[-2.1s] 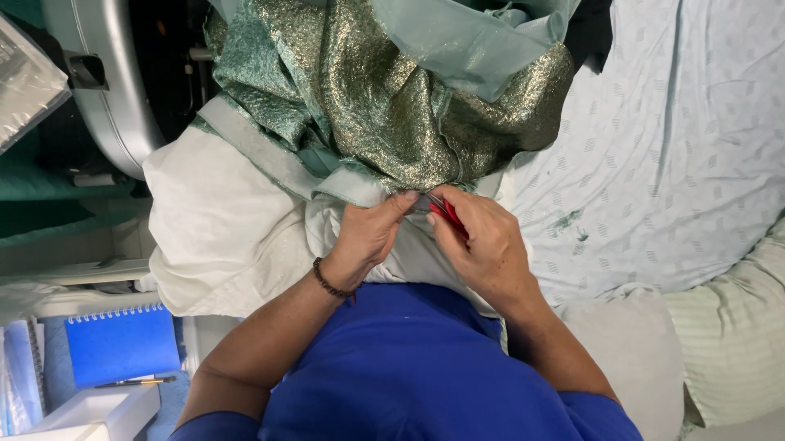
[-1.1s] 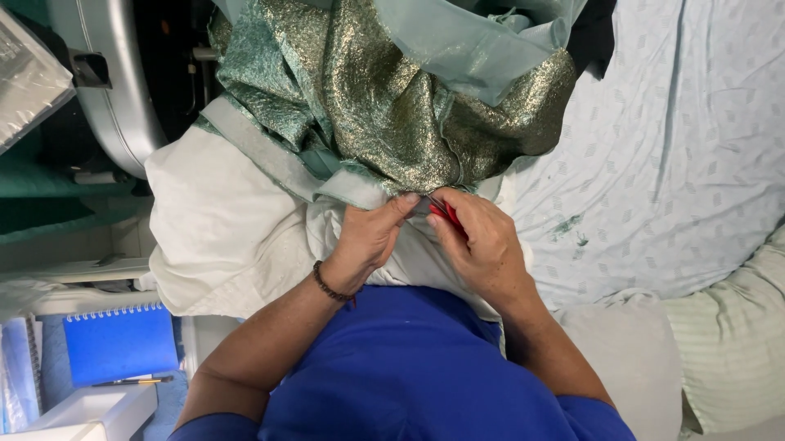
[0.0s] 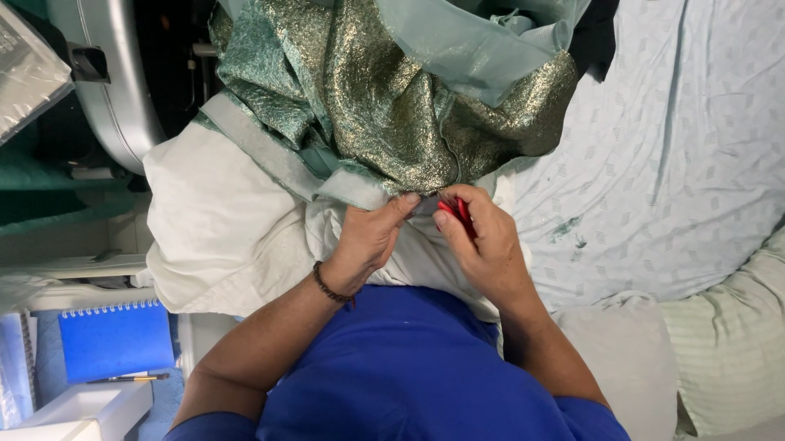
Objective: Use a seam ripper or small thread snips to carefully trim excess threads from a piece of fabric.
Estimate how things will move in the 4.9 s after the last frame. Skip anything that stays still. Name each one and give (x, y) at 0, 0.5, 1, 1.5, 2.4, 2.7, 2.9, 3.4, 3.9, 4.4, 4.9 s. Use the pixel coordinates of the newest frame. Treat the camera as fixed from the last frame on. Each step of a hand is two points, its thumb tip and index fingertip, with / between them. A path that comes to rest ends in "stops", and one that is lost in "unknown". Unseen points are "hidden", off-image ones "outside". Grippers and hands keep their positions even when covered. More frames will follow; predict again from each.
red thread snips: (459, 214) (462, 215) (465, 210) (546, 194) (462, 199) (464, 197) (475, 198) (488, 215) (462, 222) stops
left hand: (430, 181)/(417, 176) (421, 199)/(420, 189) (424, 204)/(423, 201) (422, 196)/(413, 201) (406, 192)/(398, 180) (407, 197)/(401, 184) (411, 203)/(403, 188) (427, 200)/(415, 181) (426, 200)/(419, 184) (431, 204)/(422, 182) (433, 200)/(422, 178)
right hand: (439, 213)/(445, 198) (448, 202)/(442, 195) (454, 201)/(445, 201) (540, 196)/(534, 188) (433, 189)/(430, 173) (438, 187)/(433, 179) (450, 187)/(444, 187) (466, 210)/(467, 196) (440, 217)/(443, 204) (443, 215)/(445, 200) (445, 216)/(448, 194)

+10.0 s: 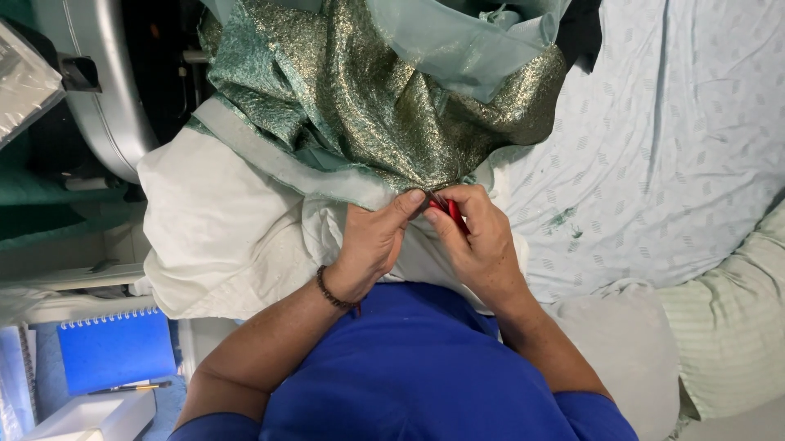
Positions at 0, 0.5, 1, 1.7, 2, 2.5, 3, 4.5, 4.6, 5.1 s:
red thread snips: (450, 212) (446, 210) (448, 211) (450, 214) (452, 215) (442, 210) (471, 219) (487, 216) (490, 219) (474, 222)
left hand: (427, 188)/(411, 168) (423, 191)/(406, 164) (427, 192)/(413, 163) (428, 194)/(420, 172) (430, 192)/(424, 179) (434, 196)/(426, 185) (423, 205)/(412, 184) (439, 204)/(420, 168) stops
right hand: (431, 208)/(440, 196) (429, 211)/(441, 193) (427, 216)/(447, 179) (426, 220)/(450, 161) (423, 218)/(450, 160) (435, 213)/(445, 156) (446, 218)/(454, 205) (463, 204)/(474, 196) (467, 211)/(482, 204) (453, 220)/(457, 205)

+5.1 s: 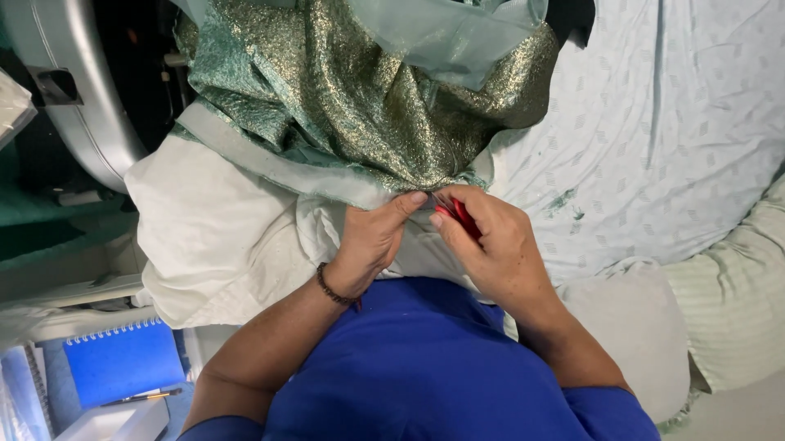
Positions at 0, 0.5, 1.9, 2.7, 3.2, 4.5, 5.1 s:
left hand: (425, 195)/(403, 160) (425, 195)/(403, 161) (425, 196)/(403, 159) (422, 200)/(401, 163) (421, 200)/(399, 163) (431, 203)/(427, 182) (433, 196)/(427, 182)
right hand: (435, 214)/(438, 198) (432, 212)/(437, 192) (431, 211)/(437, 192) (432, 212)/(437, 192) (432, 212)/(437, 192) (447, 194)/(443, 189) (456, 194)/(446, 193)

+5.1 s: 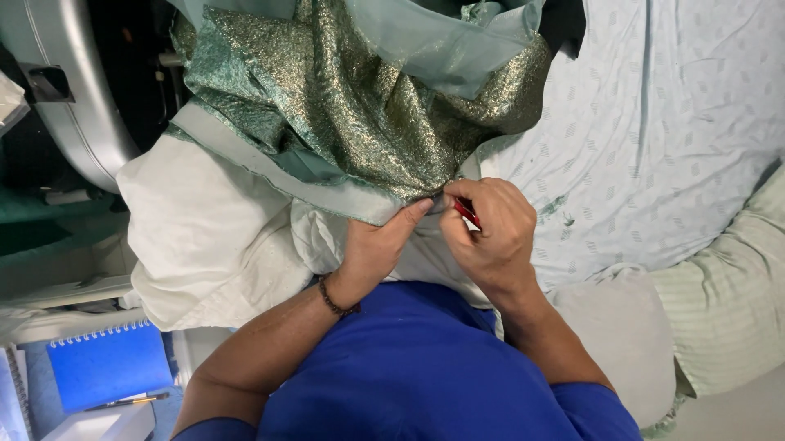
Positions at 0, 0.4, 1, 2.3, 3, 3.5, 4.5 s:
red thread snips: (466, 212) (459, 209) (478, 212) (468, 183) (461, 181) (473, 174) (473, 187)
left hand: (433, 197)/(427, 182) (431, 198)/(425, 184) (425, 197)/(408, 194) (384, 180)/(375, 169) (377, 178)/(375, 190) (382, 180)/(384, 184) (401, 194)/(397, 180)
right hand: (455, 195)/(446, 194) (456, 193)/(444, 196) (459, 209)/(453, 207) (439, 180)/(432, 173) (429, 185)/(429, 190) (443, 169)/(443, 174) (438, 184)/(430, 156)

